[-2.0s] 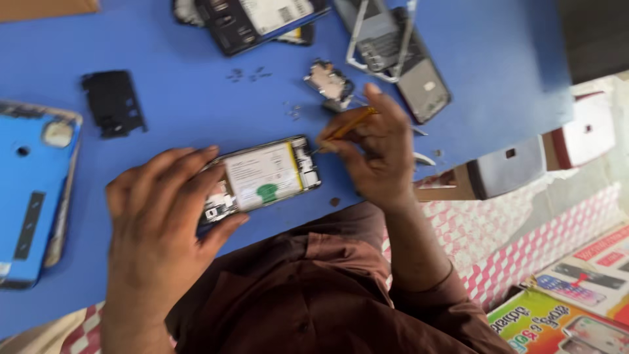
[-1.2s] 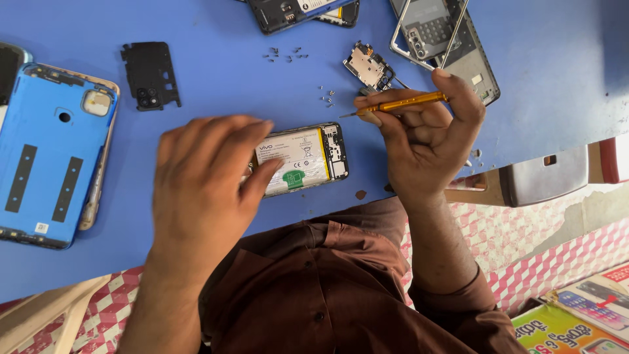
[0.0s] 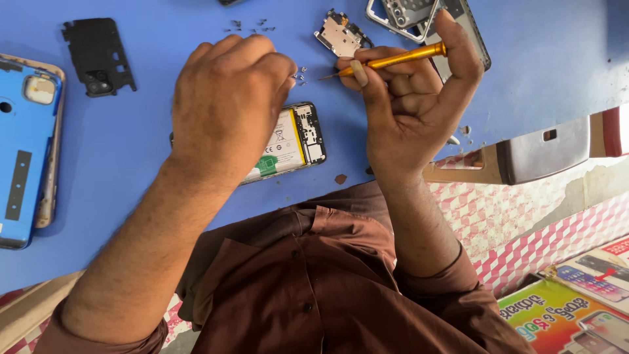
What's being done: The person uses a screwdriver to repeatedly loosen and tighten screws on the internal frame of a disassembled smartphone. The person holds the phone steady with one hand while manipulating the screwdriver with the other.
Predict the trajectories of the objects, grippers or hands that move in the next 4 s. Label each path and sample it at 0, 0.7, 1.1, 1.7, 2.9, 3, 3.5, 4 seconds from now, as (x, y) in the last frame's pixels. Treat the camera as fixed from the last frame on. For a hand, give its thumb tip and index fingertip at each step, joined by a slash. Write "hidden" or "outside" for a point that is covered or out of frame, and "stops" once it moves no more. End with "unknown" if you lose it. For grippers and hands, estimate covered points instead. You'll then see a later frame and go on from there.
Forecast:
gold precision screwdriver: (391, 61) (418, 81) (395, 118) (397, 125) (366, 125) (366, 129) (358, 124) (364, 119)
left hand: (292, 76)/(282, 79) (249, 203)/(201, 111) (238, 204)/(207, 117) (240, 204)/(207, 113) (242, 202)/(211, 118) (242, 202)/(212, 118) (242, 202)/(209, 118) (239, 202)/(207, 115)
right hand: (369, 66)/(444, 32) (389, 89)/(492, 42) (381, 119)/(456, 85) (384, 128)/(458, 98) (362, 126)/(391, 90) (365, 129)/(382, 96) (354, 138)/(381, 104) (350, 133)/(389, 89)

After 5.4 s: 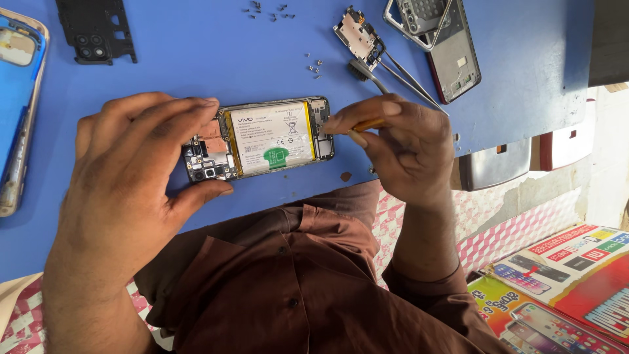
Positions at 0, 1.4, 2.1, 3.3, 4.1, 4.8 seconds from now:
gold precision screwdriver: (364, 125) (359, 132) (362, 124) (383, 120) (362, 125) (363, 126)
right hand: (351, 133)/(383, 93) (337, 153)/(360, 116) (332, 143)/(370, 95) (370, 123)/(432, 86) (330, 142)/(381, 96) (343, 133)/(390, 95)

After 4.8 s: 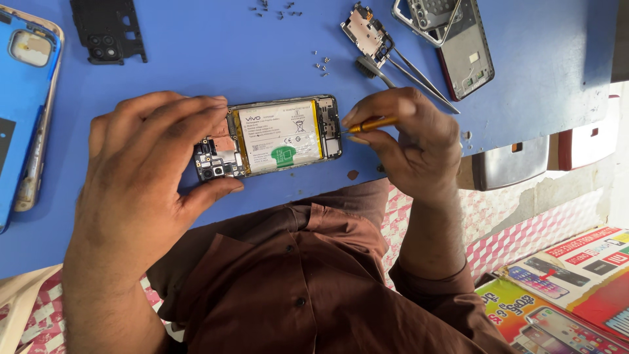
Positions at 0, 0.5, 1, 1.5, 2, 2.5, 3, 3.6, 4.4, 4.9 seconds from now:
gold precision screwdriver: (372, 124) (391, 111) (390, 111) (390, 115) (389, 117) (389, 119) (363, 133) (373, 122) (407, 101) (391, 111)
right hand: (352, 132)/(399, 91) (371, 118)/(440, 70) (367, 119)/(439, 72) (367, 117)/(440, 74) (368, 120)/(440, 79) (366, 123)/(435, 82) (336, 150)/(372, 108) (352, 133)/(386, 85) (388, 108)/(462, 59) (373, 117)/(443, 73)

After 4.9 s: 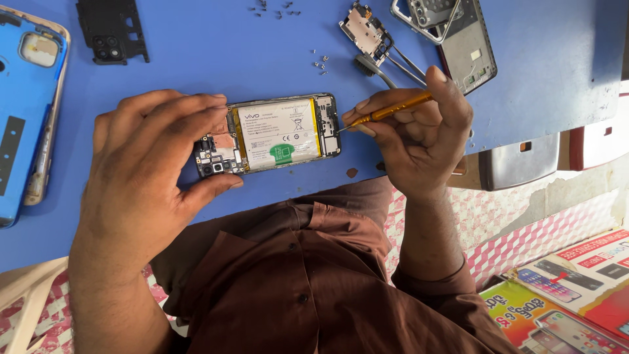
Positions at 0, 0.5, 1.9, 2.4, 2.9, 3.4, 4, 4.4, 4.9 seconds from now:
gold precision screwdriver: (389, 110) (383, 121) (372, 120) (370, 120) (408, 95) (412, 81) (409, 85) (412, 86) (414, 84)
opened Vivo smartphone with exposed battery: (267, 135) (268, 134) (268, 134) (267, 134) (265, 135) (259, 134) (247, 136) stops
left hand: (242, 189)/(220, 113) (243, 189)/(221, 112) (244, 189)/(221, 115) (241, 191)/(218, 116) (242, 191)/(219, 113) (314, 143)/(321, 127) (298, 137)/(301, 141) (292, 132)/(297, 137) (302, 127)/(302, 135)
right hand: (372, 117)/(440, 72) (361, 134)/(427, 92) (349, 134)/(409, 88) (354, 131)/(389, 93) (388, 101)/(464, 57) (392, 83)/(469, 37) (388, 87)/(462, 41) (394, 87)/(467, 42) (396, 83)/(470, 37)

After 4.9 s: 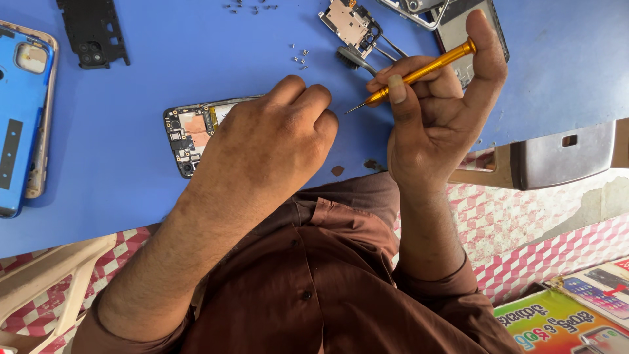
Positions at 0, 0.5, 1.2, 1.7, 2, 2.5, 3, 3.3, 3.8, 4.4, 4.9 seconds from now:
gold precision screwdriver: (416, 75) (414, 76) (384, 103) (388, 104) (389, 106) (385, 112) (377, 120) (363, 116) (357, 120) (357, 112) (368, 96)
opened Vivo smartphone with exposed battery: (245, 135) (243, 133) (246, 134) (254, 132) (256, 132) stops
left hand: (299, 123)/(298, 132) (309, 115)/(299, 139) (261, 151)/(218, 96) (231, 184)/(193, 105) (236, 182)/(201, 108) (240, 182)/(204, 106) (245, 181)/(206, 103) (250, 177)/(188, 86) (248, 175)/(192, 86) (245, 174)/(191, 85) (248, 176)/(181, 83)
right hand: (394, 75)/(480, 20) (393, 76)/(477, 22) (370, 105)/(436, 58) (376, 105)/(442, 62) (378, 103)/(442, 63) (377, 113)/(438, 76) (366, 126)/(418, 92) (355, 125)/(380, 79) (342, 139)/(351, 85) (347, 119)/(373, 60) (342, 117)/(374, 49)

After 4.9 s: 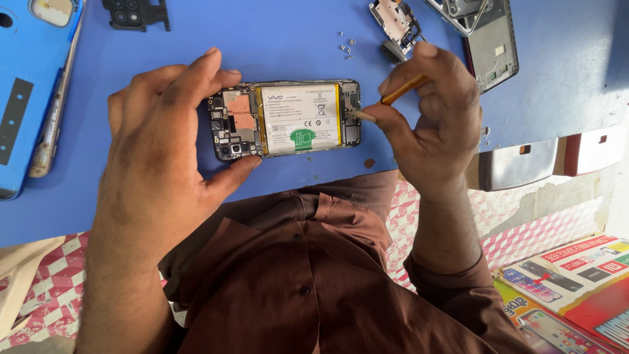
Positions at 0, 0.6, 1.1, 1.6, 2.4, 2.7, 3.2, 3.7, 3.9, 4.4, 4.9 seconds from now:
gold precision screwdriver: (401, 91) (392, 92) (386, 102) (425, 83) (415, 99) (410, 104) (383, 112) (398, 99) (399, 103) (403, 107) (436, 101)
left hand: (261, 164)/(213, 56) (258, 163)/(216, 62) (254, 166)/(220, 67) (252, 168)/(221, 71) (250, 169)/(217, 70) (251, 169)/(219, 69) stops
right hand: (364, 110)/(424, 45) (364, 109)/(417, 48) (365, 115)/(402, 68) (403, 92)/(490, 32) (391, 104)/(474, 59) (388, 108)/(467, 69) (365, 121)/(397, 82) (375, 108)/(429, 52) (378, 118)/(428, 70) (369, 130)/(443, 75) (405, 100)/(502, 73)

